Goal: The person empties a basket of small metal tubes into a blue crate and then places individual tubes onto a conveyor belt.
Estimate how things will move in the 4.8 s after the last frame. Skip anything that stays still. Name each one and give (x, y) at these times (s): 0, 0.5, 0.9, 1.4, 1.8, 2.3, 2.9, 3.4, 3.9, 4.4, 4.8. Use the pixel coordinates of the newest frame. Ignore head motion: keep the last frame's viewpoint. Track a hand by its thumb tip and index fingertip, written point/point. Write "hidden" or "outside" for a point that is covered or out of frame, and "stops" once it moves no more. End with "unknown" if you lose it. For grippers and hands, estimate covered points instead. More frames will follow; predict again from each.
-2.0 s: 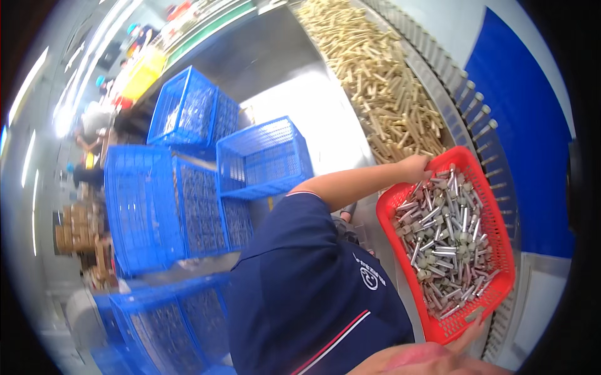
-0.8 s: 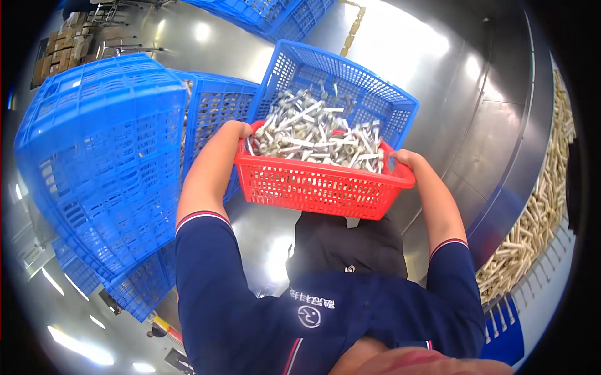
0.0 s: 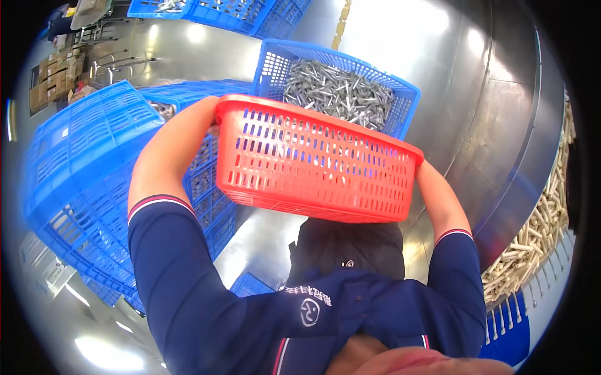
red plastic basket: (317, 161) (350, 123) (394, 320) (390, 325) (393, 335) stops
left hand: (233, 136)/(225, 142) (239, 50)/(234, 40) (427, 259)/(441, 243) (424, 312)/(431, 306) (423, 333)/(429, 329) (403, 358)/(407, 357) (399, 361)/(404, 366) (401, 354)/(400, 359) (425, 353)/(428, 353) (425, 347)/(428, 352) (432, 348)/(438, 344)
right hand: (383, 162)/(382, 171) (447, 165)/(444, 165) (365, 345)/(365, 340) (370, 334)/(369, 329) (368, 340)/(368, 341) (399, 362)/(397, 362) (391, 364)/(392, 368) (390, 350)/(396, 348) (418, 353)/(417, 352) (404, 351)/(408, 351) (426, 347)/(430, 346)

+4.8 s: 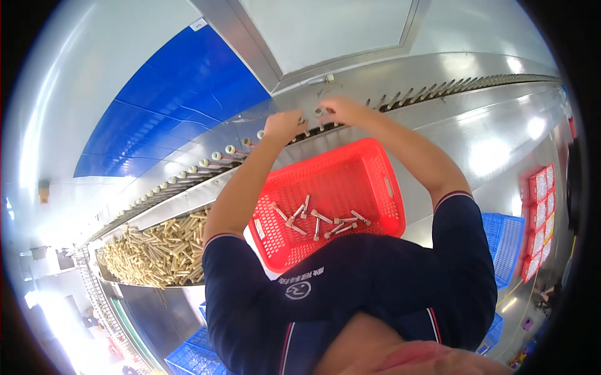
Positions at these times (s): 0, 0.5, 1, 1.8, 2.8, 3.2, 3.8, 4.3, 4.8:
left hand: (307, 124)/(297, 119) (300, 174)/(293, 148) (280, 125)/(272, 122) (247, 139)/(239, 141) (294, 188)/(292, 171) (275, 135)/(268, 127) (299, 112)/(286, 105) (276, 136)/(271, 127) (291, 201)/(288, 184)
right hand: (324, 123)/(320, 110) (349, 177)/(337, 151) (301, 107)/(307, 98) (261, 137)/(264, 127) (302, 97)/(309, 99) (301, 112)/(305, 101) (320, 201)/(320, 198) (288, 132)/(289, 126) (317, 179)/(308, 171)

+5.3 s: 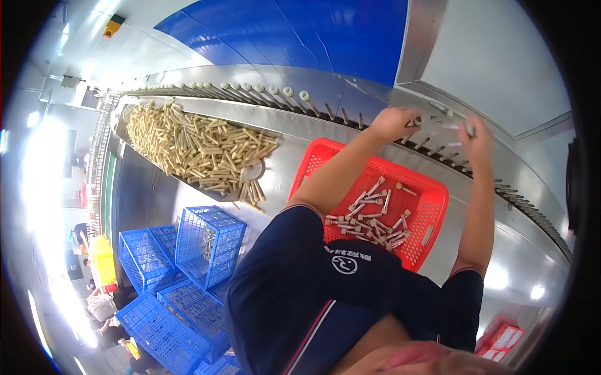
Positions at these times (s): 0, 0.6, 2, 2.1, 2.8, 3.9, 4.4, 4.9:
left hand: (412, 134)/(416, 118) (370, 208)/(377, 191) (363, 148)/(364, 133) (367, 116)/(367, 103) (360, 176)/(365, 160) (410, 142)/(419, 128) (375, 218)/(392, 201) (423, 146)/(427, 136)
right hand: (455, 125)/(460, 122) (417, 178)/(421, 170) (376, 123)/(380, 113) (379, 124)/(385, 120) (412, 165)/(418, 157) (421, 111)/(421, 109) (436, 116)/(437, 115) (436, 144)/(439, 141)

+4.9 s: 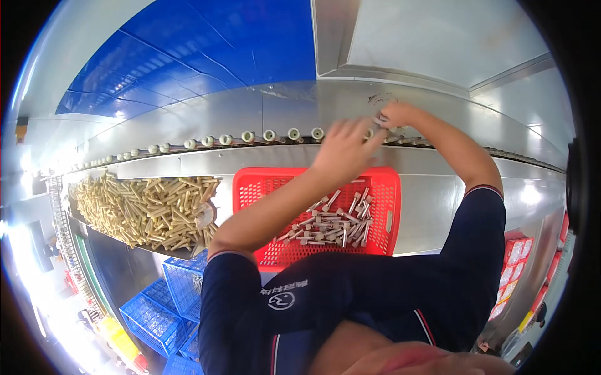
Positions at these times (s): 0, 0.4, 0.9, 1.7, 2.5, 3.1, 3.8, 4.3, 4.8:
left hand: (375, 149)/(378, 136) (379, 187)/(378, 175) (350, 137)/(349, 121) (333, 136)/(328, 121) (299, 190)/(292, 181) (346, 134)/(340, 120) (409, 138)/(391, 122) (318, 151)/(315, 132) (347, 128)/(337, 122)
right hand: (386, 123)/(388, 118) (422, 130)/(425, 124) (371, 136)/(376, 122) (356, 128)/(359, 115) (344, 161)/(348, 148) (362, 194)/(363, 172) (399, 132)/(396, 109) (349, 149)/(351, 118) (364, 135)/(366, 119)

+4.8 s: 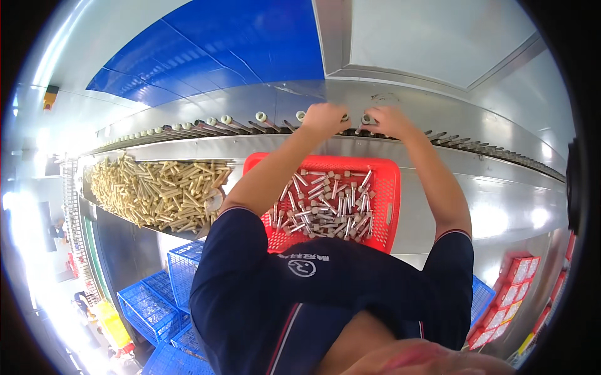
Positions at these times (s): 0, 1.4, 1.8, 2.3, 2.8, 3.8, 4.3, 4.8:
left hand: (348, 117)/(339, 112) (300, 123)/(293, 103) (334, 154)/(328, 140) (298, 122)/(300, 112) (311, 191)/(313, 179) (306, 177)/(315, 164) (307, 122)/(295, 113) (282, 121)/(284, 111)
right hand: (364, 126)/(366, 112) (314, 118)/(319, 102) (342, 125)/(347, 121) (306, 127)/(315, 111) (332, 164)/(327, 148) (346, 187)/(338, 161) (327, 113)/(336, 106) (299, 125)/(302, 111)

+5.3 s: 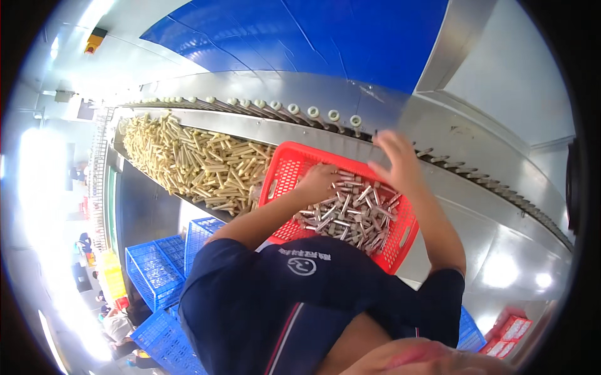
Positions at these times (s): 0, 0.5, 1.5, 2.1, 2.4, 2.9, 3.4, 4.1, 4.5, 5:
left hand: (337, 195)/(342, 183) (262, 211)/(251, 197) (262, 213)/(251, 194) (264, 214)/(253, 196) (265, 215)/(254, 197) (266, 213)/(254, 196) (308, 125)/(304, 104) (308, 155)/(307, 128) (310, 91)/(302, 87) (293, 227)/(298, 216)
right hand: (369, 165)/(372, 142) (393, 100)/(399, 102) (376, 119)/(382, 108) (374, 143)/(380, 128) (359, 115)/(364, 101) (345, 128)/(352, 123) (341, 117)/(349, 107) (342, 152)/(345, 129) (321, 105)/(330, 101) (317, 153)/(311, 128)

